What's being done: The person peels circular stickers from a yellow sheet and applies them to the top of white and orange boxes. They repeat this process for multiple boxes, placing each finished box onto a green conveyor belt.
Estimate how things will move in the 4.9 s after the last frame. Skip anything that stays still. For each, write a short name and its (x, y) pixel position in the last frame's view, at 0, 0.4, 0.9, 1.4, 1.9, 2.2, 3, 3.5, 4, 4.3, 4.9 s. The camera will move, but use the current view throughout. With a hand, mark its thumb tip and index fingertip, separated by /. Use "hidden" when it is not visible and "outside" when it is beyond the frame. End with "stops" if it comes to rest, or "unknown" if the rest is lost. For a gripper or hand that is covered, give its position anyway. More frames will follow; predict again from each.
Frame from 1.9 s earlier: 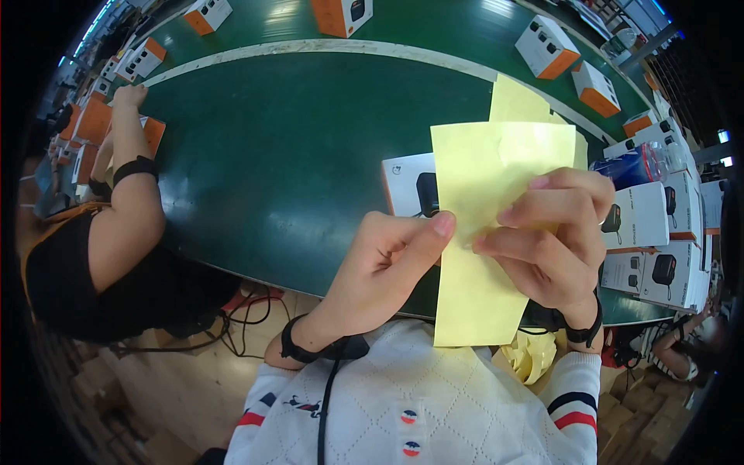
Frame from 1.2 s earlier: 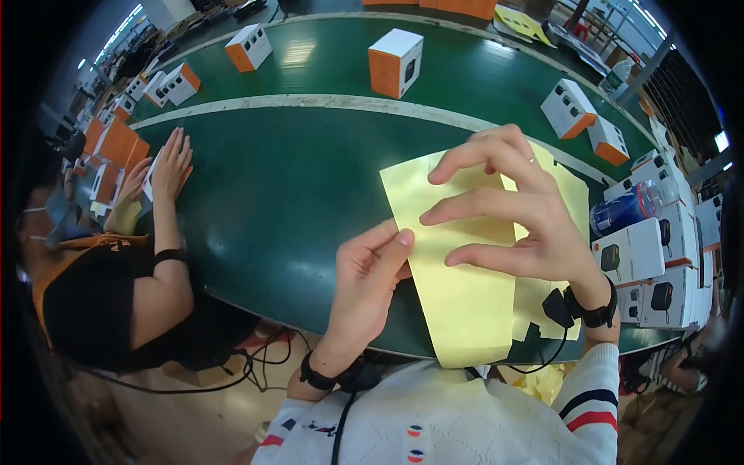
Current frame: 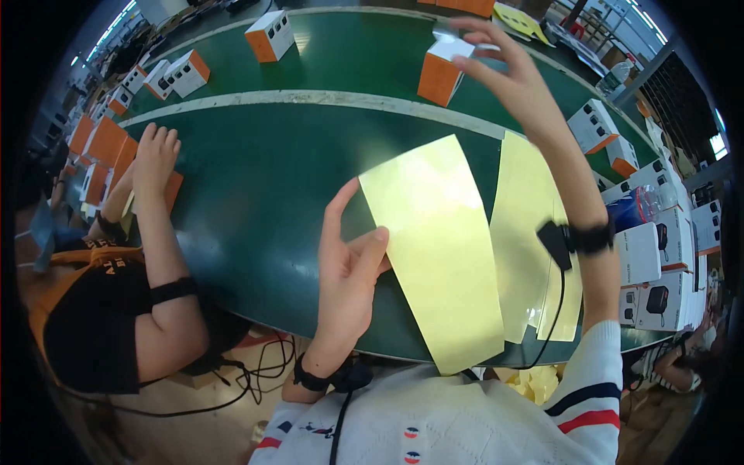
yellow sticker sheet: (439, 250) (391, 249) (484, 199) (489, 222) (455, 215) (458, 213) (449, 211) (450, 215) (431, 202) (393, 239) (437, 240)
white and orange box: (444, 72) (457, 77) (519, 350) (503, 329) (476, 314) (474, 314) (472, 310) (470, 311) (462, 316) (480, 178) (577, 131)
clear round sticker: (448, 37) (482, 73) (559, 194) (530, 347) (504, 339) (506, 335) (508, 327) (500, 310) hidden hidden hidden
left hand: (383, 229)/(358, 185) (332, 232)/(316, 196) (469, 343)/(456, 223) (477, 334)/(474, 290) (464, 326)/(457, 288) (470, 331)/(462, 298) (467, 331)/(447, 289) (471, 332)/(454, 292) (469, 334)/(428, 250) (353, 236)/(328, 202) (405, 246)/(400, 240)
right hand: (454, 66)/(457, 26) (444, 66)/(460, 12) (532, 371)/(607, 240) (544, 373)/(555, 355) (523, 357)/(528, 350) (524, 344)/(529, 338) (523, 338)/(530, 333) (512, 309)/(512, 303) (463, 329)/(442, 288) (495, 138)/(476, 121) (520, 144)/(521, 130)

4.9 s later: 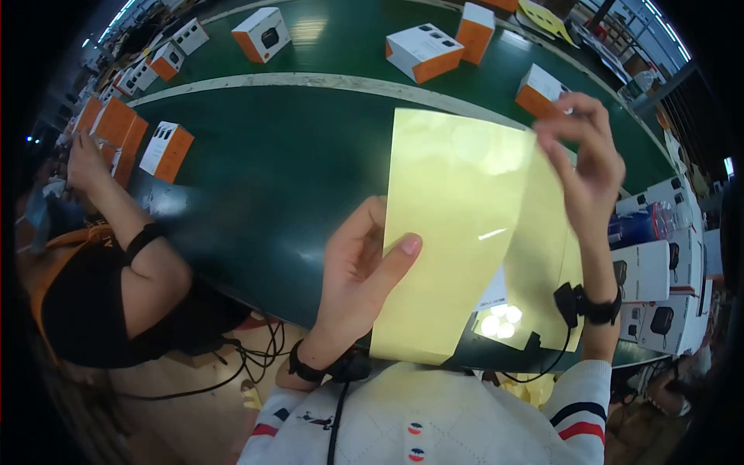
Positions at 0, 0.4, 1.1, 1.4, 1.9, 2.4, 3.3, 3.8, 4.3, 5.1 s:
yellow sticker sheet: (448, 232) (506, 277) (514, 271) (457, 239) (448, 233) (485, 243) (487, 286) (495, 249) (506, 265) (517, 288)
left hand: (414, 236)/(410, 229) (490, 286)/(460, 289) (474, 260)/(464, 260) (421, 225)/(419, 219) (430, 230)/(408, 236) (459, 244)/(439, 248) (480, 263)/(461, 263) (465, 244)/(453, 243) (501, 295)/(504, 264) (512, 306)/(512, 275)
right hand: (541, 142)/(543, 127) (530, 279)/(536, 257) (548, 275)/(560, 269) (555, 92)/(556, 75) (482, 236)/(472, 215) (519, 267)/(516, 258) (533, 303)/(526, 297) (530, 262)/(546, 229) (511, 298)/(527, 281) (620, 300)/(637, 275)

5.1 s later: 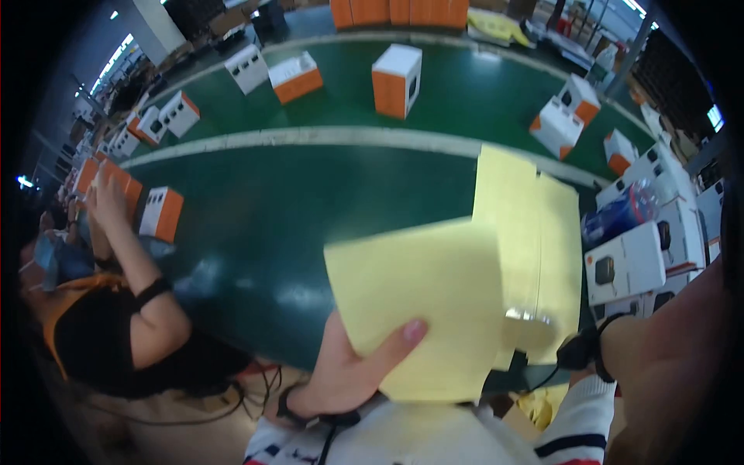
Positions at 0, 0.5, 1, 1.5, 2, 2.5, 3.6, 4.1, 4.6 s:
yellow sticker sheet: (424, 305) (371, 299) (314, 291) (281, 285) (234, 289) (216, 271) (118, 248) (110, 248) (126, 245)
white and orange box: (396, 80) (396, 80) (396, 80) (396, 80) (396, 80) (396, 80) (195, 325) (156, 303) (165, 301)
clear round sticker: hidden hidden hidden hidden hidden (222, 307) (91, 161) (111, 326) (123, 294)
left hand: (417, 322)/(421, 292) (348, 312)/(370, 291) (299, 315)/(330, 291) (247, 328)/(277, 293) (228, 314)/(246, 298) (191, 277)/(222, 266) (126, 329)/(128, 220) (143, 339)/(108, 289) (159, 339)/(120, 289)
right hand: (571, 298)/(582, 264) (521, 305)/(534, 258) (374, 333)/(354, 308) (358, 361)/(308, 342) (290, 331)/(254, 293) (250, 322)/(221, 299) (152, 344)/(77, 163) (115, 337)/(106, 327) (126, 298)/(120, 274)

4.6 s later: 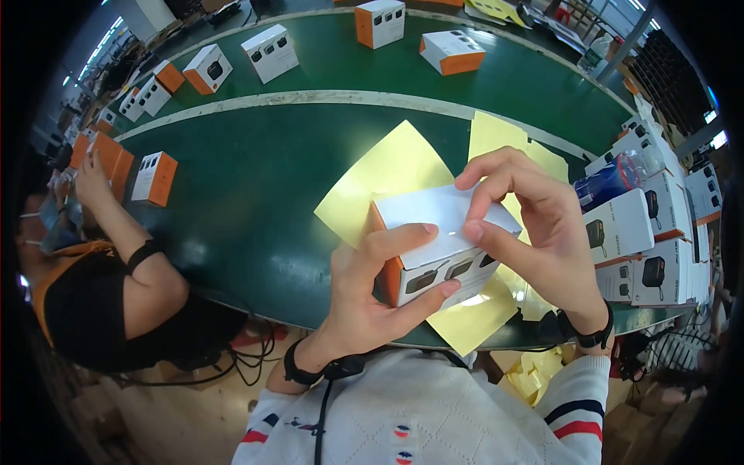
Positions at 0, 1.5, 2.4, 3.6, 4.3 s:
yellow sticker sheet: (384, 180) (403, 247) (439, 257) (457, 263) (356, 239)
white and orange box: (439, 244) (601, 127) stops
clear round sticker: hidden hidden hidden (495, 265) (435, 107)
left hand: (444, 288)/(427, 234) (345, 229)/(330, 190) (465, 277)/(470, 245) (435, 238)/(442, 216) (327, 210)/(335, 195)
right hand: (474, 237)/(471, 210) (468, 226)/(476, 209) (506, 256)/(512, 235) (503, 267)/(511, 252) (450, 110)/(448, 101)

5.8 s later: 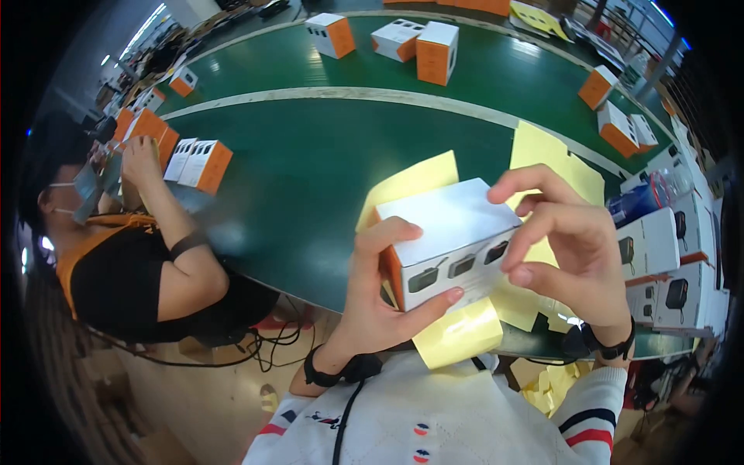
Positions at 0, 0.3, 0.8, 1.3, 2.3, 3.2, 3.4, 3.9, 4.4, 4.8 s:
yellow sticker sheet: (418, 184) (427, 184) (453, 331) (388, 253) (421, 210) (467, 223) (440, 210) (413, 187) (360, 181) (347, 207)
white and orange box: (448, 246) (449, 246) (456, 253) (422, 180) (550, 80) stops
white and orange box: (330, 35) (330, 35) (330, 35) (330, 35) (330, 35) (330, 35) (330, 35) (330, 35) (330, 35) (464, 39)
clear round sticker: (493, 274) (486, 252) hidden hidden hidden hidden hidden hidden hidden hidden
clear round sticker: hidden hidden hidden hidden hidden hidden hidden (389, 206) (394, 66) outside
left hand: (453, 290)/(412, 229) (458, 293)/(422, 235) (462, 299)/(438, 239) (331, 193)/(323, 172) (397, 220)/(426, 216) (420, 221)/(445, 256) (396, 209)/(427, 241) (370, 195)/(387, 233) (323, 179)/(352, 194) (311, 204)/(320, 184)
right hand: (512, 289)/(515, 273) (499, 261)/(501, 244) (485, 262)/(488, 231) (412, 115)/(396, 112) (463, 180)/(463, 148) (463, 256)/(462, 250) (461, 235)/(456, 216) (419, 218)/(403, 205) (400, 64)/(400, 49) (476, 49)/outside

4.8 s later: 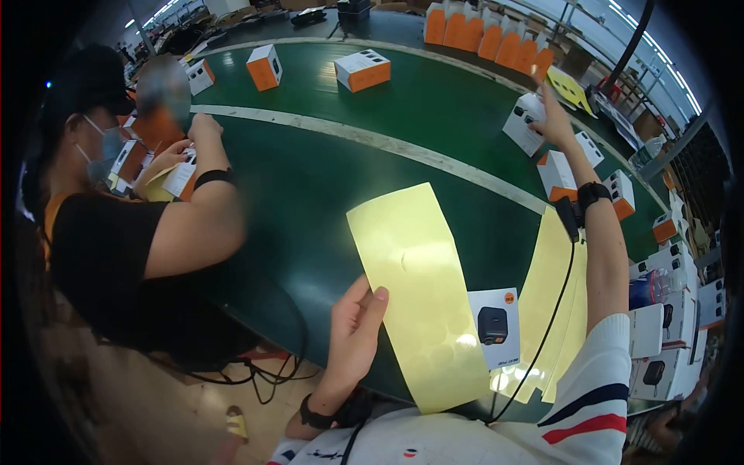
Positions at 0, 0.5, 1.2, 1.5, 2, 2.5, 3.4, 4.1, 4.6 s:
yellow sticker sheet: (421, 296) (447, 280) (545, 309) (540, 307) (519, 291) (416, 297) (424, 303) (436, 295) (412, 287)
white and orange box: (525, 123) (514, 360) (539, 383) (536, 380) (514, 379) (518, 159) (550, 181) stops
clear round sticker: (535, 70) (639, 182) (552, 398) (546, 379) hidden hidden hidden hidden hidden
left hand: (384, 288)/(391, 264) (442, 332)/(450, 289) (514, 396)/(525, 369) (507, 394)/(518, 369) (505, 383)/(489, 316) (398, 304)/(360, 255) (424, 332)/(431, 287) (413, 309)/(429, 294) (389, 268)/(400, 250)
right hand: (531, 132)/(534, 80) (536, 374)/(626, 187) (564, 402)/(573, 396) (555, 382)/(561, 379) (508, 375)/(510, 344) (539, 140)/(536, 142) (455, 317)/(450, 297) (461, 343)/(457, 323) (451, 298)/(457, 292)

